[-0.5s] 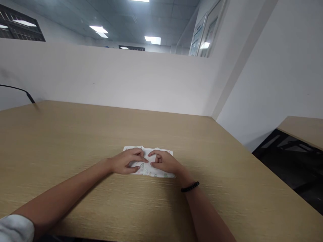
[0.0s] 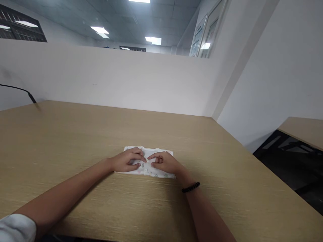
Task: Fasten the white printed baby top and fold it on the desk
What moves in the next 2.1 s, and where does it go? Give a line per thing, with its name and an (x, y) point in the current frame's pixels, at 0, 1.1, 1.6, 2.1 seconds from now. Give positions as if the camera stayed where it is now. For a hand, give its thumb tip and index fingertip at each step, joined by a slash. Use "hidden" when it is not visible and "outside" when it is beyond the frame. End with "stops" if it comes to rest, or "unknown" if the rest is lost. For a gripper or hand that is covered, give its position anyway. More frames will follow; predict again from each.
white printed baby top: (147, 163) (148, 166) (153, 168) (153, 166)
left hand: (141, 166)/(147, 165) (135, 151)/(132, 152) (136, 154)/(133, 154) (136, 152)/(134, 150)
right hand: (152, 166)/(147, 161) (168, 151)/(172, 155) (172, 150)/(175, 155) (174, 149)/(178, 154)

